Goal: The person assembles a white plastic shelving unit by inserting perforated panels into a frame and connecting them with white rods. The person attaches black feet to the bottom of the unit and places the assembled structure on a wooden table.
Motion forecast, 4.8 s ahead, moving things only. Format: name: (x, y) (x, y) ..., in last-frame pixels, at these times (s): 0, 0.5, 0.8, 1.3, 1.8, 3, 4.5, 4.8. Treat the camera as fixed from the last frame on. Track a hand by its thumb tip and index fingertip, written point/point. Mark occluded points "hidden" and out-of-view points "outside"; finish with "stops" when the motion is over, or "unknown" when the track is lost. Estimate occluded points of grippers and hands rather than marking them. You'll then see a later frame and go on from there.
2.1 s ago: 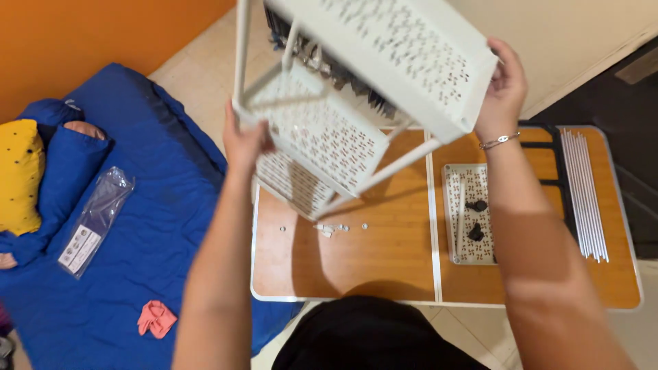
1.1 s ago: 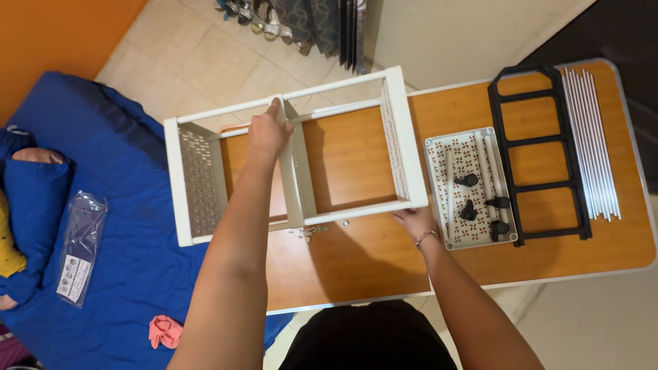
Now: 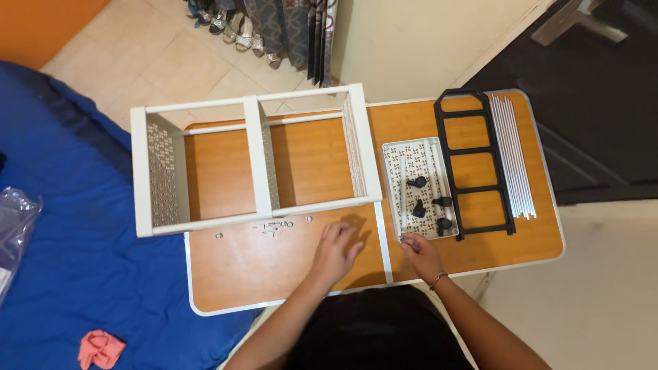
white three-tier shelving unit: (259, 162) (259, 162) (259, 162) (260, 157) (276, 153) (280, 155) (295, 147) (297, 148)
white plastic rod: (403, 193) (403, 193) (403, 193) (403, 193) (404, 200) (424, 102) (424, 92) (424, 93)
left hand: (361, 244)/(355, 228) (380, 214)/(371, 196) (384, 204)/(366, 187) (377, 201)/(360, 189) (390, 183)/(365, 169) (380, 117)/(344, 95) (379, 124)/(361, 91) (380, 122)/(362, 88)
right hand: (403, 246)/(402, 237) (409, 222)/(406, 213) (410, 208)/(408, 199) (405, 176)/(406, 170) (402, 167)/(408, 169) (398, 99)/(393, 93) (391, 95)/(386, 91) (388, 98)/(384, 92)

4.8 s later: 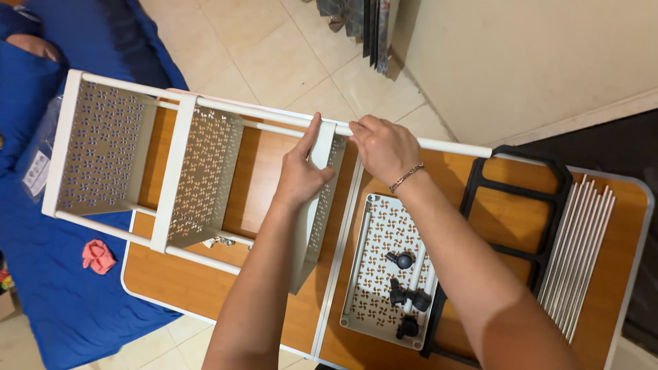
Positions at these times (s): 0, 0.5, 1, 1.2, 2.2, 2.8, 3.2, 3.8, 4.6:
white three-tier shelving unit: (198, 180) (191, 181) (190, 181) (186, 180) (196, 179) (201, 186) (209, 187) (223, 186) (215, 191)
white plastic rod: (413, 141) (412, 141) (411, 141) (408, 141) (411, 141) (434, 149) (440, 148) (439, 147) (435, 151)
left hand: (328, 170)/(318, 111) (329, 170)/(317, 108) (328, 173)/(316, 110) (328, 174)/(315, 110) (313, 152)/(317, 139) (328, 150)/(331, 135) (325, 146)/(331, 137) (325, 143)/(332, 143) (332, 144)/(336, 142)
right hand: (352, 138)/(350, 127) (347, 135)/(349, 124) (345, 131)/(346, 125) (345, 133)/(346, 126) (354, 158)/(351, 150) (362, 149)/(357, 139) (364, 134)/(354, 145) (360, 152)/(362, 155) (357, 158)/(359, 154)

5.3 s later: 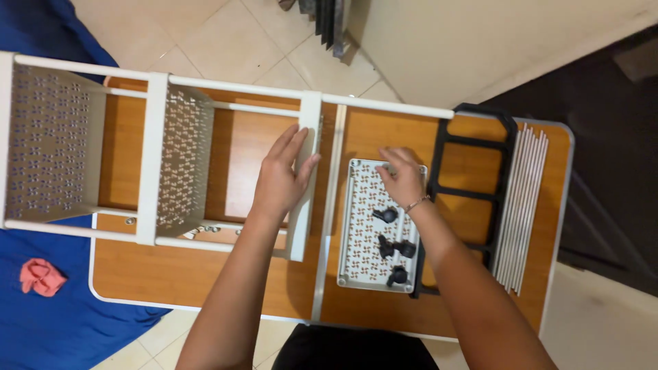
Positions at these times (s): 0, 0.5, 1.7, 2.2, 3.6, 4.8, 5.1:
white three-tier shelving unit: (168, 162) (183, 161) (176, 174) (182, 196) (165, 190) stops
white plastic rod: (347, 224) (347, 224) (373, 244) (361, 251) stops
left hand: (315, 156)/(305, 129) (324, 172)/(317, 141) (279, 266)/(274, 236) (271, 250)/(277, 226) (266, 236)/(262, 237) (264, 230)/(263, 237) (263, 229)/(262, 237)
right hand: (377, 168)/(381, 151) (353, 212)/(361, 208) (354, 247)/(352, 238) (342, 255)/(339, 246) (340, 254)/(338, 245) stops

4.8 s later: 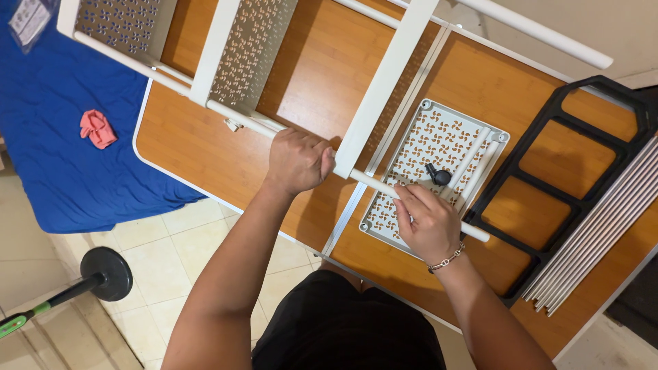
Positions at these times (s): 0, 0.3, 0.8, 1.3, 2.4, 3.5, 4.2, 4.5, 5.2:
white three-tier shelving unit: (247, 57) (247, 55) (243, 53) (241, 47) (228, 37) (218, 71) outside outside outside
white plastic rod: (535, 31) (535, 31) (535, 31) (535, 31) (535, 31) (545, 74) (541, 68) (532, 83) (465, 86)
white plastic rod: (419, 205) (418, 207) (416, 206) (417, 208) (403, 203) (475, 204) (601, 83) (582, 89) (541, 40)
left hand: (329, 145)/(323, 154) (328, 145)/(322, 154) (327, 144)/(321, 154) (330, 145)/(325, 152) (276, 153)/(278, 128) (197, 73)/(190, 40) outside outside outside
right hand: (398, 199)/(396, 188) (395, 200)/(394, 189) (392, 199)/(392, 188) (393, 198)/(387, 185) (450, 232)/(461, 214) (553, 249)/(552, 234) outside outside (602, 133)/(650, 113)

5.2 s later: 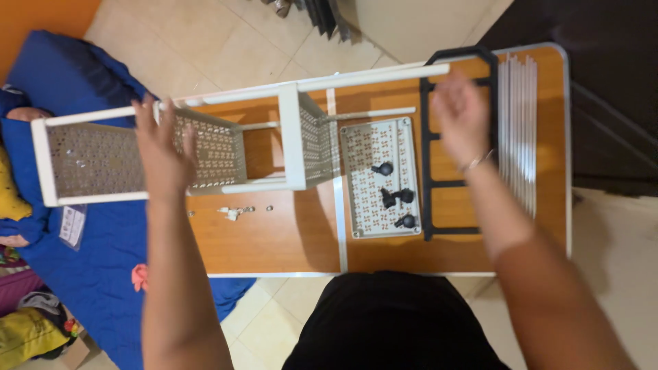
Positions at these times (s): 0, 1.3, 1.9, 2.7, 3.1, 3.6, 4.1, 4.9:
white three-tier shelving unit: (195, 149) (158, 151) (160, 151) (161, 154) (159, 157) (158, 155) (159, 155) (182, 146)
white plastic rod: (375, 78) (375, 78) (375, 78) (375, 78) (375, 78) (375, 78) (375, 78) (396, 77)
white plastic rod: (397, 164) (378, 152) (362, 187) (353, 186) (356, 186) (354, 186) (358, 186) (386, 178)
left hand: (198, 134)/(176, 105) (270, 185)/(259, 186) (251, 184)/(255, 187) (252, 189)/(256, 194) (254, 186)/(253, 194) (253, 187)/(253, 195) (256, 186)/(256, 193) (193, 199)/(119, 191)
right hand: (437, 101)/(453, 76) (379, 170)/(381, 165) (367, 192)/(358, 180) (364, 190)/(346, 182) (362, 191)/(346, 182) (363, 188)/(345, 181) (359, 186)/(343, 179) (447, 183)/(445, 167)

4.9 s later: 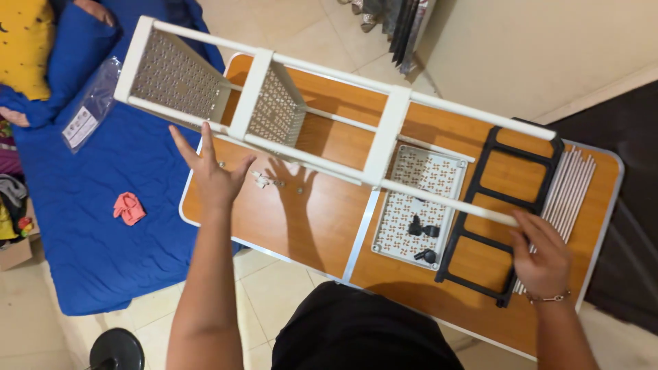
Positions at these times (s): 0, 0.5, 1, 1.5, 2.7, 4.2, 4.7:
white three-tier shelving unit: (267, 105) (234, 105) (253, 63) (268, 52) (270, 72) (265, 102) (265, 102)
white plastic rod: (436, 149) (417, 147) (426, 137) (416, 140) (410, 173) stops
white plastic rod: (483, 116) (463, 98) (472, 26) (453, 29) (440, 70) stops
white plastic rod: (450, 203) (444, 183) (470, 82) (462, 44) (449, 43) hidden hidden
white perforated tray: (419, 206) (419, 206) (419, 206) (419, 206) (419, 206) (419, 206) (407, 233)
left hand: (257, 158)/(203, 124) (242, 143)/(193, 122) (238, 81)/(214, 35) (249, 51)/outside (275, 50)/(265, 17) (335, 219)/(335, 200) (377, 233)/(369, 224)
right hand: (512, 228)/(518, 212) (509, 203)/(511, 191) (551, 94)/(547, 85) (534, 49)/(529, 41) (499, 75)/(512, 60) (428, 266)/(436, 256) (432, 265)/(435, 255)

